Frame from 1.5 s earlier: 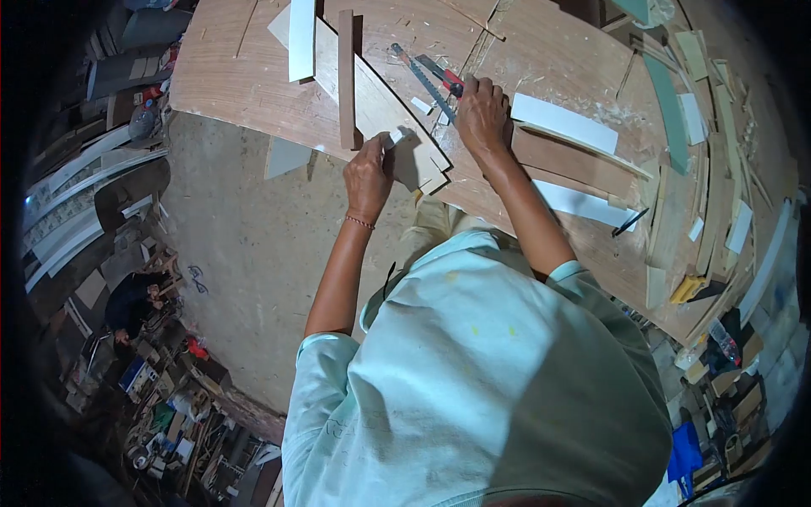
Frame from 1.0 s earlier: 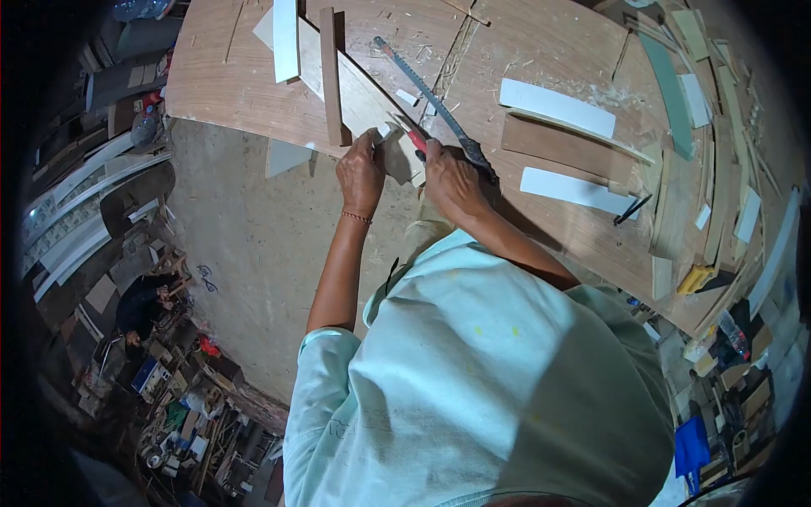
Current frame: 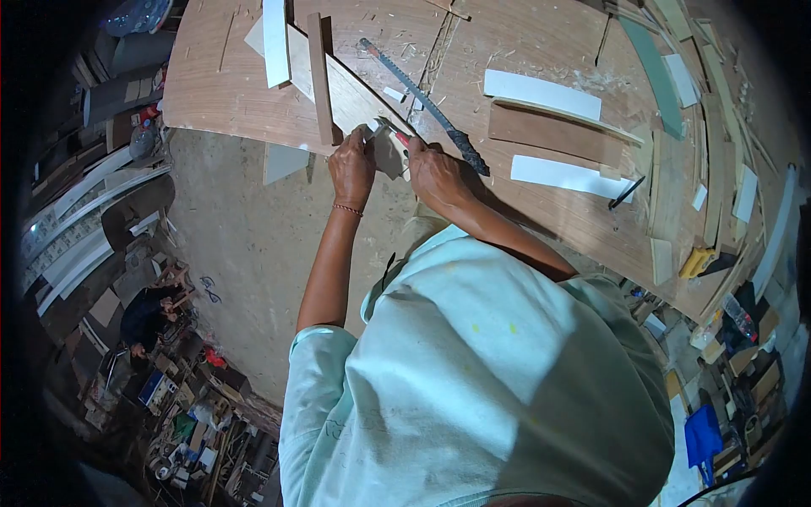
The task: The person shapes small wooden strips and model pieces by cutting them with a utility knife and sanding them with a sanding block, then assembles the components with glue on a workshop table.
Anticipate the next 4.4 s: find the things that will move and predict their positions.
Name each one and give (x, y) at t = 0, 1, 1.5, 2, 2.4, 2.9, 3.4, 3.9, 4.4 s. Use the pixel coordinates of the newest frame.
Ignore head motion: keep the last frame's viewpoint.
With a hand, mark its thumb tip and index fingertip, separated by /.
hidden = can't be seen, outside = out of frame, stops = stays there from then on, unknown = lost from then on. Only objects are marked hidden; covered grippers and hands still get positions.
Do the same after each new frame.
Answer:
red utility knife: (402, 137) (401, 134) (410, 144) (404, 137) (403, 141) (410, 117) (402, 121) (411, 127) (411, 127)
small white model block: (373, 127) (373, 128) (373, 131) (373, 130) (371, 131) (372, 137) (375, 140) stops
left hand: (369, 142)/(365, 128) (368, 141)/(364, 127) (369, 141)/(366, 129) (368, 143)/(366, 132) (366, 140)/(365, 131) (364, 147)/(357, 134) (376, 157)/(362, 133) (385, 163)/(358, 127) (379, 159)/(370, 152)
right hand: (418, 158)/(420, 152) (416, 153)/(424, 147) (422, 159)/(426, 155) (419, 157)/(424, 150) (413, 163)/(422, 153) (399, 147)/(418, 133) (382, 145)/(394, 141) (389, 142)/(398, 142) (390, 137)/(396, 135)

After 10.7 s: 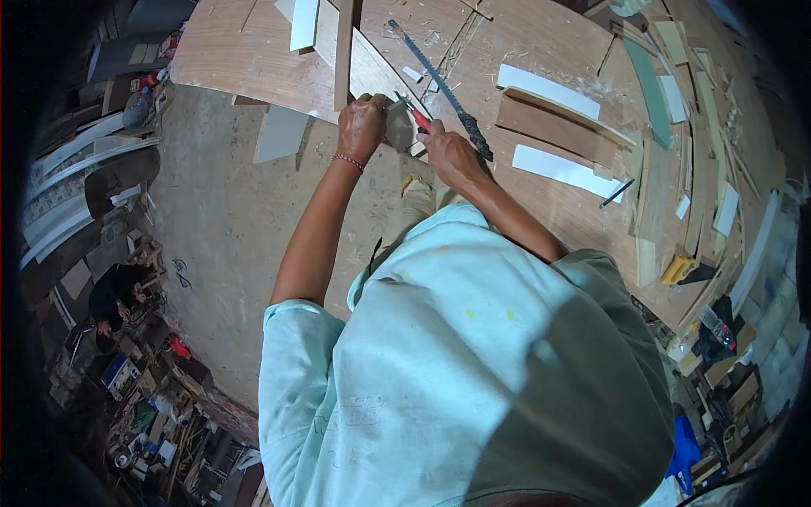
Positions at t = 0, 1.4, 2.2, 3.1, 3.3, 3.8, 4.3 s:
red utility knife: (421, 122) (465, 121) (479, 146) stops
small white model block: (392, 105) (446, 111) (574, 177) (539, 181) (537, 181) (526, 176) (518, 171)
left hand: (383, 110)/(382, 107) (434, 123)/(434, 108) (543, 183)/(552, 165) (516, 171)/(528, 161) (512, 173)/(524, 162) (502, 170)/(511, 157) (495, 169)/(507, 161)
right hand: (421, 136)/(438, 135) (480, 137)/(494, 133) (555, 188)/(618, 175) (548, 205)/(574, 161) (538, 207)/(559, 167) (527, 202)/(543, 166) (518, 199)/(530, 159)

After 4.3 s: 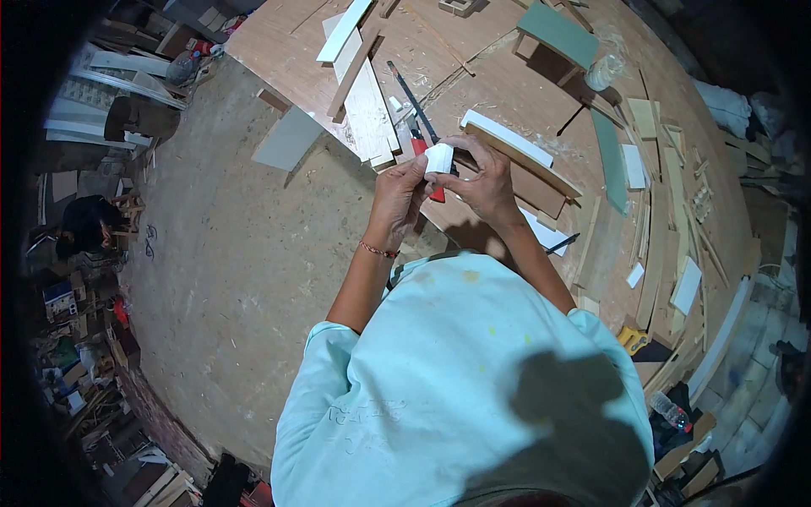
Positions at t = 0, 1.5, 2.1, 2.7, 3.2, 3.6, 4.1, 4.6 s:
red utility knife: (422, 153) (416, 139) (399, 146) (394, 144) stops
small white model block: (438, 158) (377, 135) stops
left hand: (420, 155)/(435, 157) (370, 143)/(371, 133) stops
right hand: (432, 178)/(447, 143) (414, 157)/(423, 144) (391, 160)/(403, 161) stops

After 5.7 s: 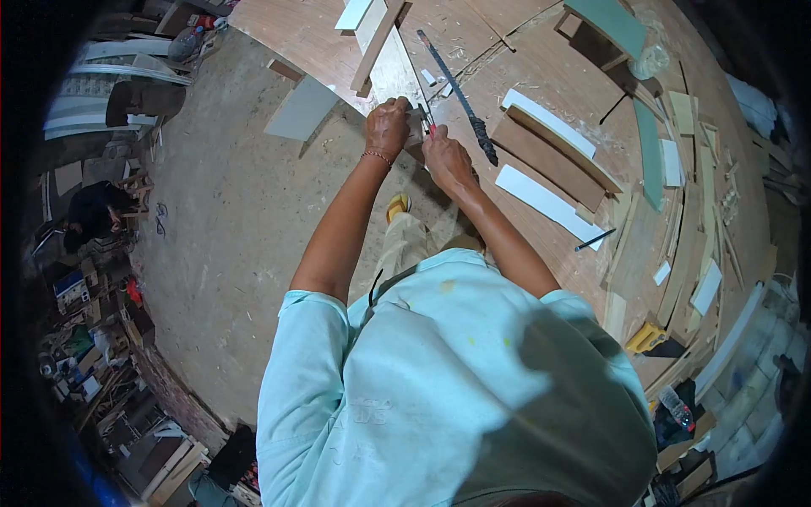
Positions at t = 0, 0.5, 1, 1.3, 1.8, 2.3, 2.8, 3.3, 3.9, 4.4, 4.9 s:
red utility knife: (432, 131) (437, 128) (484, 158) (497, 171) stops
small white model block: (414, 115) (415, 116) (472, 154) (555, 187) (631, 237) (642, 246) (633, 222) (640, 223) (641, 236) (639, 236) (628, 226)
left hand: (399, 116)/(403, 109) (406, 116)/(405, 110) (475, 157)/(470, 148) (552, 191)/(554, 180) (626, 246)/(633, 228) (639, 256)/(646, 234) (629, 223)/(633, 203) (635, 216)/(640, 209) (637, 233)/(640, 223) (637, 232)/(639, 222) (633, 223)/(633, 223)
right hand: (428, 137)/(440, 138) (440, 133)/(445, 136) (488, 169)/(493, 162) (563, 191)/(571, 183) (634, 240)/(636, 229) (654, 246)/(642, 232) (638, 224)/(643, 218) (641, 235)/(653, 229) (632, 250)/(664, 225) (629, 250)/(661, 223) (621, 242)/(641, 227)

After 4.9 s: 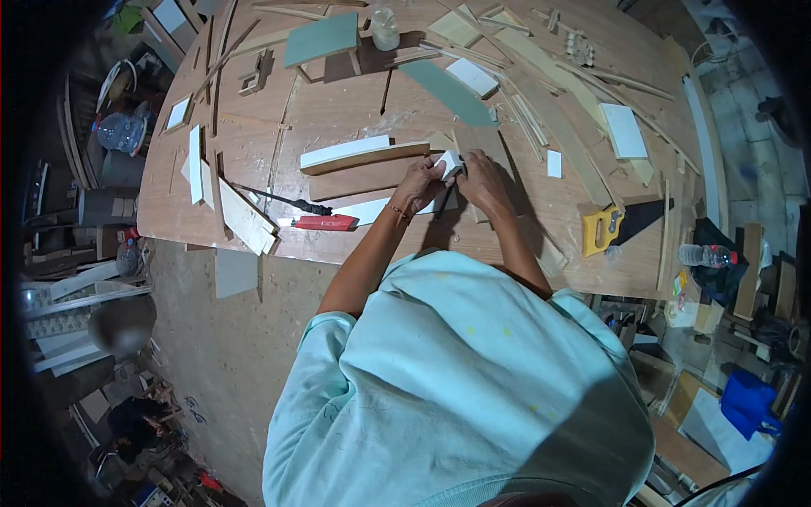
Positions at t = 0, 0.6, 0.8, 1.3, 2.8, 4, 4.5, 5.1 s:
small white model block: (449, 165) (431, 159) (429, 178) (376, 222) (155, 284) (164, 251) (166, 256) (167, 259)
long wooden sanding block: (487, 155) (479, 160) (446, 168) (357, 183) (148, 278) (146, 238) (151, 250) (159, 256)
left hand: (444, 159)/(453, 157) (426, 158)/(430, 150) (429, 175)/(435, 167) (371, 218)/(372, 207) (149, 292)/(153, 278) (160, 253)/(161, 247) stops
right hand: (454, 182)/(464, 153) (463, 168)/(480, 138) (438, 170)/(448, 137) (352, 199)/(346, 166) (143, 281)/(142, 259) (147, 245)/(140, 222) (151, 254)/(144, 230) (158, 257)/(151, 236)

